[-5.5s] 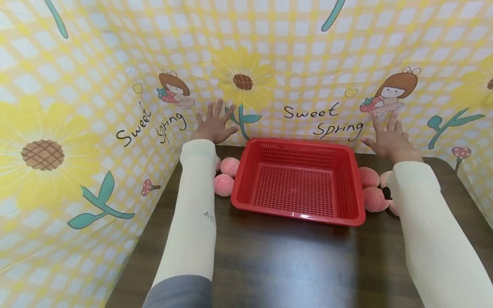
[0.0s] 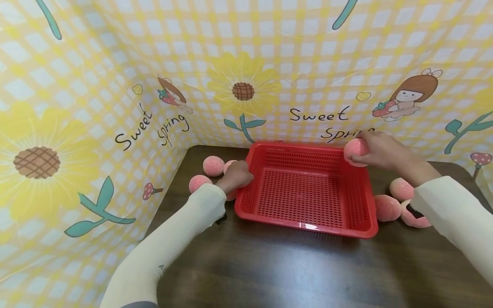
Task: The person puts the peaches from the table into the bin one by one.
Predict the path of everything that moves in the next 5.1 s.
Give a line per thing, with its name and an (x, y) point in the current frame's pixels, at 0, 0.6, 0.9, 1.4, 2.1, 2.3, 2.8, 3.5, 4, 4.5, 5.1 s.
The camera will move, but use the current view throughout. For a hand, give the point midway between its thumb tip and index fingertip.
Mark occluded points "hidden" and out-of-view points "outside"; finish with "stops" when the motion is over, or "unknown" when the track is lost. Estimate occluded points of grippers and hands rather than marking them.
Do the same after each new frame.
pink peach: (356, 151) (348, 152) (344, 151) (336, 152) (325, 155) (323, 155) (315, 156) (308, 157) (300, 159) (294, 160) (286, 162)
right hand: (343, 148) (335, 148) (330, 148) (323, 149) (312, 151) (309, 151) (304, 154) (296, 155) (287, 156) (283, 156) (276, 159)

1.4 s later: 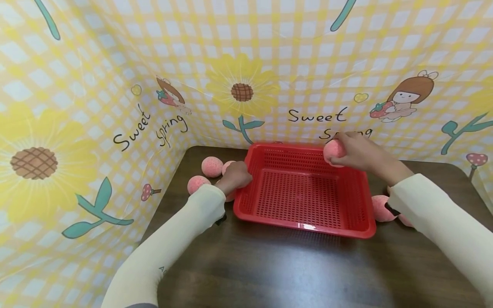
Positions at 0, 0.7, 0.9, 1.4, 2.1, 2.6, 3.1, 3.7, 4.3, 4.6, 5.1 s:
pink peach: (334, 152) (323, 156) (321, 156) (314, 156) (306, 158) (298, 160) (293, 160) (285, 162) (278, 163) (275, 165) (272, 167)
right hand: (321, 149) (310, 152) (308, 151) (302, 155) (294, 156) (286, 157) (281, 156) (274, 160) (267, 160) (266, 163) (262, 165)

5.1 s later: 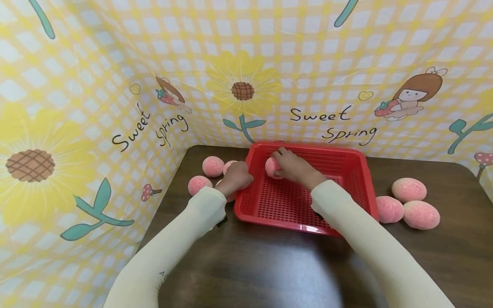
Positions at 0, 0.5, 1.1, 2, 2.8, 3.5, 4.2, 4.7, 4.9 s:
right hand: (263, 165) (262, 167) (256, 167) (259, 165) (274, 162) (291, 157) (309, 156) (323, 157) (327, 158)

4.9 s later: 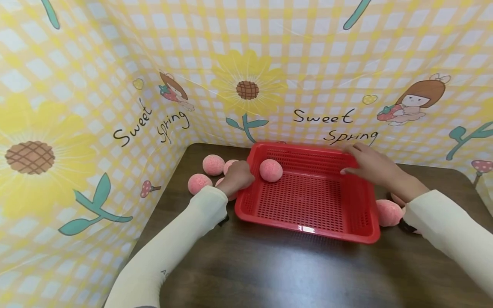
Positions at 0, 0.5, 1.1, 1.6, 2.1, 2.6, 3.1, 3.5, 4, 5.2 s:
pink peach: (388, 212) (388, 212) (388, 212) (388, 212) (388, 212) (385, 212) (383, 208) (383, 199) (386, 190) (385, 169)
right hand: (329, 160) (345, 167) (362, 177) (373, 186) (367, 209) (366, 215) (364, 211) (366, 200) (369, 192) (367, 170)

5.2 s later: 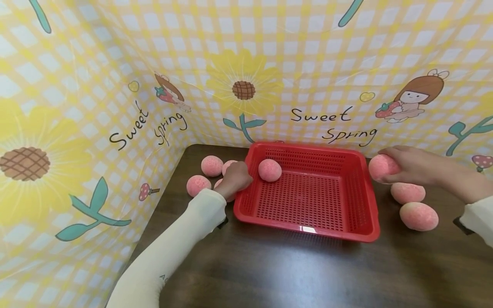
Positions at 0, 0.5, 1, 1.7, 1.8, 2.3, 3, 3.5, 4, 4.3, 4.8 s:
pink peach: (383, 168) (374, 162) (364, 159) (347, 157) (344, 157) (332, 157) (319, 160) (311, 161) (301, 164) (299, 165) (293, 166)
right hand: (366, 168) (356, 164) (347, 159) (331, 156) (328, 156) (318, 157) (304, 160) (296, 160) (290, 166) (289, 166) (283, 165)

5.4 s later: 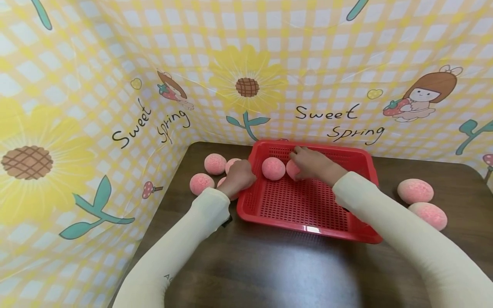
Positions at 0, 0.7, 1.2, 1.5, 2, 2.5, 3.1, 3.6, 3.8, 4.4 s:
right hand: (284, 168) (283, 172) (286, 171) (293, 165) (314, 163) (328, 160) (359, 160) (385, 167) (392, 172) (403, 185)

